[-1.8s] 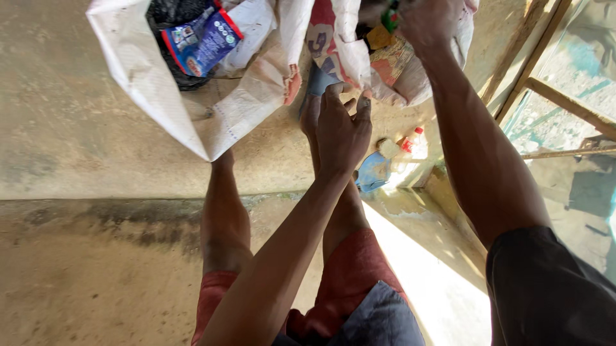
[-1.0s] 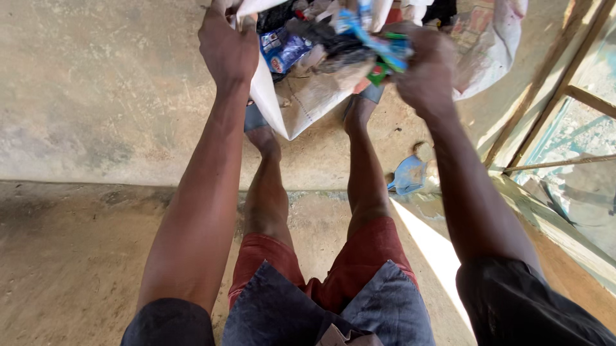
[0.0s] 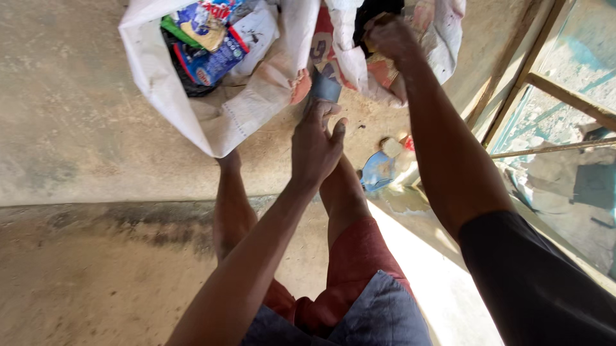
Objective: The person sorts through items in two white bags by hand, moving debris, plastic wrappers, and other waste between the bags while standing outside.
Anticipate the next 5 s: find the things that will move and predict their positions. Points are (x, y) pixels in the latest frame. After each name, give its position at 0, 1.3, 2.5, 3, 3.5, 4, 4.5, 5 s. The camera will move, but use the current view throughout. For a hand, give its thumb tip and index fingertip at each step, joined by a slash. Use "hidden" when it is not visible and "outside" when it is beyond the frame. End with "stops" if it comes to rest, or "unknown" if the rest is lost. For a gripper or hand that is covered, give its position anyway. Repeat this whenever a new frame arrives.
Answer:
large white woven cement sack: (219, 77) (212, 79) (226, 73) (211, 70) (195, 73) (211, 51) stops
white cement sack with rolled rim: (390, 53) (390, 53) (390, 53) (390, 53) (390, 53) (395, 19) (381, 24) (393, 24)
crumpled white plastic wad: hidden hidden hidden (370, 10) (228, 31) stops
crumpled black plastic bag: (373, 15) (373, 15) (373, 15) (373, 15) (373, 15) (373, 15) outside (439, 6)
left hand: (342, 118)/(334, 107) (279, 111)/(298, 115) (293, 111)/(314, 114) (240, 124)/(269, 131) (257, 116)/(267, 110) (344, 69)/(342, 54) (348, 70)/(338, 48) (304, 93)/(300, 76)

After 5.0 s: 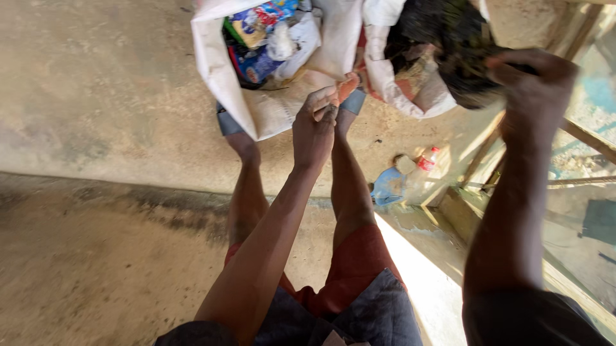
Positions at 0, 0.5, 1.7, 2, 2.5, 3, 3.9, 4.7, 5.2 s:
large white woven cement sack: (274, 67) (258, 88) (221, 45) (251, 46) (272, 71) (262, 72) (242, 67) (261, 86) (240, 86)
crumpled black plastic bag: (452, 48) (293, 96) (286, 68) (259, 52) stops
small black plastic bundle: hidden hidden hidden hidden hidden hidden (390, 43) (243, 91) (243, 91)
left hand: (333, 105)/(330, 90) (237, 87)/(190, 71) (221, 89)/(221, 90) (214, 71)/(186, 61) (194, 26)/(180, 22) (348, 113)/(348, 102) (326, 137)/(321, 133) (249, 133)/(238, 139) (335, 118)/(336, 135)
right hand: (493, 71)/(491, 66) (382, 95)/(374, 83) (274, 44)/(283, 19) (283, 74)/(293, 58) (294, 131)/(291, 122) (393, 50)/(394, 43) (414, 62)/(405, 55) (312, 76)/(311, 76) (376, 50)/(374, 50)

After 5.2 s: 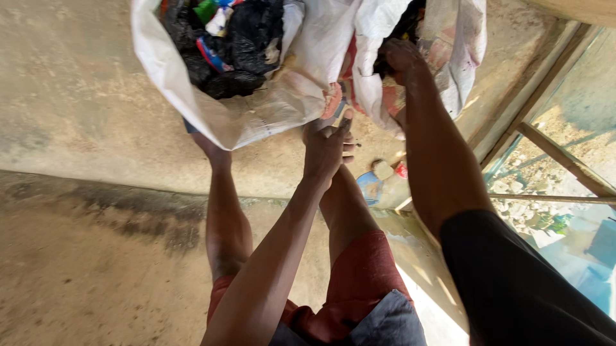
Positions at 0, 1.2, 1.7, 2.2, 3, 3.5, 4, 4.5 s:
large white woven cement sack: (241, 72) (241, 72) (241, 72) (241, 72) (264, 61) (255, 57) (293, 42) (293, 42)
white cement sack with rolled rim: (419, 58) (430, 65) (430, 74) (429, 63) stops
black plastic bag with green stems: hidden (407, 37) (426, 57) (473, 110) (302, 64) (292, 41) (326, 42) (326, 42)
left hand: (352, 116)/(347, 134) (388, 108)/(379, 101) (392, 117)/(385, 113) (382, 129)/(363, 126) (316, 108)/(327, 113) (313, 122)/(318, 124) (353, 128)/(347, 126) (385, 102)/(359, 87)
right hand: (391, 42)/(388, 42) (398, 63)/(403, 62) (433, 78)/(425, 73) (496, 154)/(498, 131) (334, 89)/(329, 85) (283, 67)/(289, 55) (368, 83)/(357, 73) (360, 49)/(360, 43)

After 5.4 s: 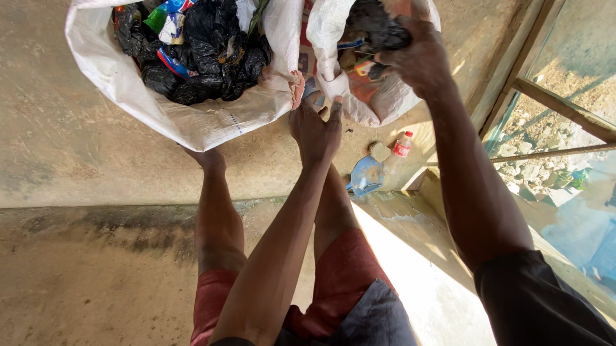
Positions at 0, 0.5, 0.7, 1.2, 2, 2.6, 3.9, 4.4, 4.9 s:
white cement sack with rolled rim: (373, 60) (373, 60) (373, 60) (373, 60) (387, 51) (377, 57) (408, 62) (412, 52) (386, 66)
grey-black plastic bag with orange wrapper: (375, 34) (351, 67) (246, 47) (222, 31) stops
full dark grey bag with whitish plastic top: hidden hidden hidden hidden hidden hidden (441, 52) (491, 56) (454, 77)
left hand: (340, 100)/(318, 93) (289, 134)/(296, 132) (287, 136)/(293, 134) (355, 109)/(334, 106) (353, 107)/(339, 101) (348, 108)/(338, 102) (413, 106)/(409, 99) (457, 86)/(455, 63) (365, 111)/(357, 106)
right hand: (379, 53)/(385, 32) (351, 108)/(358, 67) (258, 90)/(270, 31) (377, 36)/(377, 30) (356, 36)/(359, 34) (349, 32)/(352, 30) (468, 76)/(471, 50) (504, 91)/(507, 56) (514, 121)/(491, 82)

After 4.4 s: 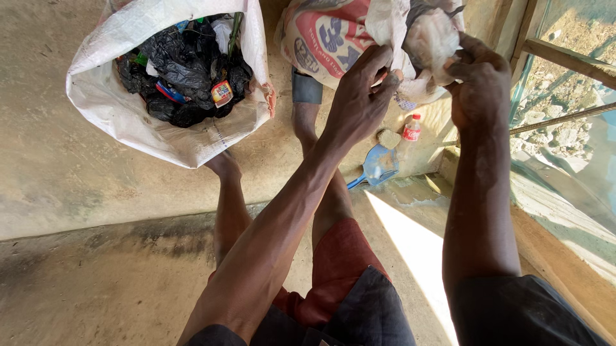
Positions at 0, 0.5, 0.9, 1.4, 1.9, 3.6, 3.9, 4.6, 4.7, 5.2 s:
large white woven cement sack: (171, 82) (171, 82) (171, 82) (171, 82) (125, 109) (206, 95) (181, 80) (150, 87) (155, 94) (160, 88)
white cement sack with rolled rim: (366, 48) (349, 66) (351, 69) (351, 69) (351, 69) (351, 69) (351, 69) (351, 69) (351, 69) (346, 62)
full dark grey bag with whitish plastic top: (430, 38) (393, 66) (421, 92) (157, 87) (184, 65) hidden hidden hidden hidden hidden
left hand: (395, 75)/(391, 53) (323, 112)/(317, 108) (292, 126)/(288, 119) (108, 122)/(66, 119) (115, 115)/(110, 105) (189, 155)/(199, 153) (208, 132)/(200, 135) (127, 119)/(61, 139) (124, 106)/(72, 114) (308, 91)/(282, 62)
right hand: (449, 70)/(448, 35) (454, 98)/(434, 64) (496, 140)/(474, 80) (210, 117)/(195, 85) (164, 117)/(146, 77) unknown

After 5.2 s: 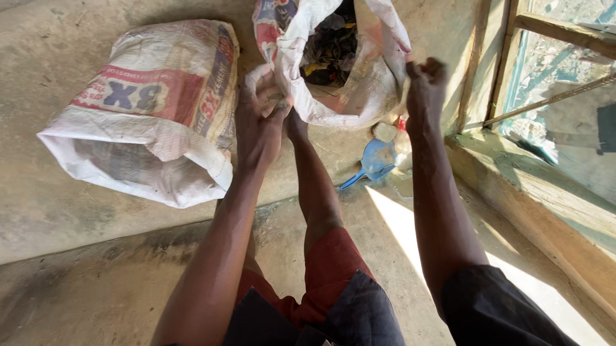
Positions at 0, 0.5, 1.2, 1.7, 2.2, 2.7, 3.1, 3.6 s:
white cement sack with rolled rim: (335, 58) (333, 57) (324, 63) (334, 74) (319, 64) (310, 71) (328, 64) (325, 63)
left hand: (292, 93)/(264, 68) (273, 65)/(275, 68) (252, 64)/(265, 56) (296, 46)/(286, 20) outside (252, 71)/(266, 70) (320, 35)/(304, 31) outside
right hand: (405, 62)/(422, 57) (399, 31)/(400, 19) (378, 78)/(363, 71) (390, 81)/(373, 74) (373, 68)/(366, 57) (368, 26)/(384, 12) (383, 65)/(364, 68) (381, 69)/(370, 73)

